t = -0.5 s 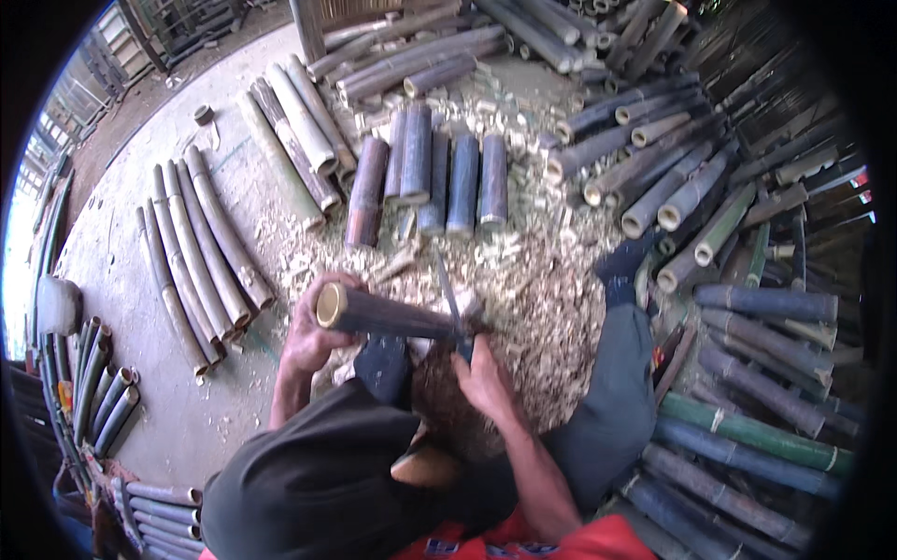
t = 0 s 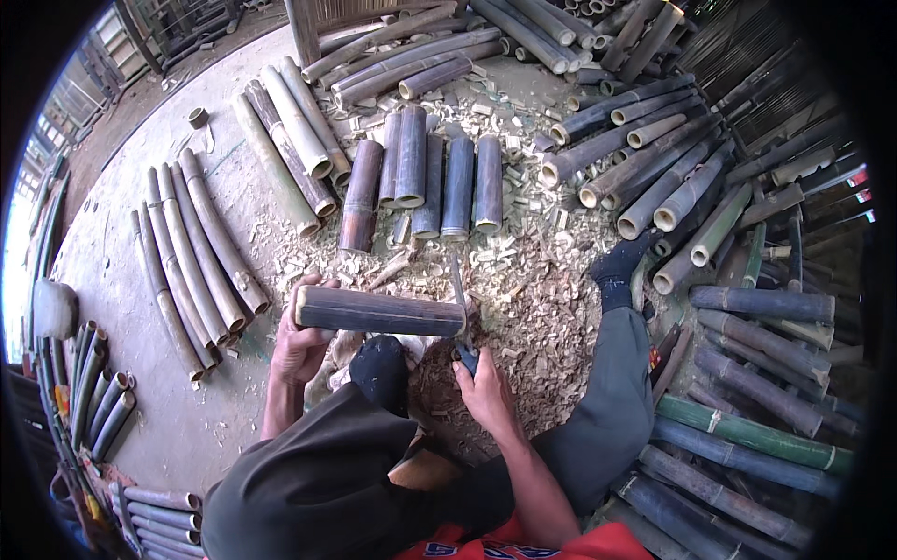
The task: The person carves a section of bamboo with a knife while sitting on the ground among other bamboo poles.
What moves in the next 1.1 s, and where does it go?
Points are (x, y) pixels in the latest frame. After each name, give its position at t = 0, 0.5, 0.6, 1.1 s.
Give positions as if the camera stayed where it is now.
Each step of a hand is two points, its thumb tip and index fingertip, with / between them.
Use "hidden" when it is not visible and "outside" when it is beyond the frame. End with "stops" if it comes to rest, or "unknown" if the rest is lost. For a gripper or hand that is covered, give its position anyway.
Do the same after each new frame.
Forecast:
long knife with dark handle: (461, 308) (453, 285) (472, 279) (478, 301)
left hand: (325, 333)/(322, 283) (334, 317)/(320, 283) (337, 319)/(323, 283) (352, 323)/(333, 286)

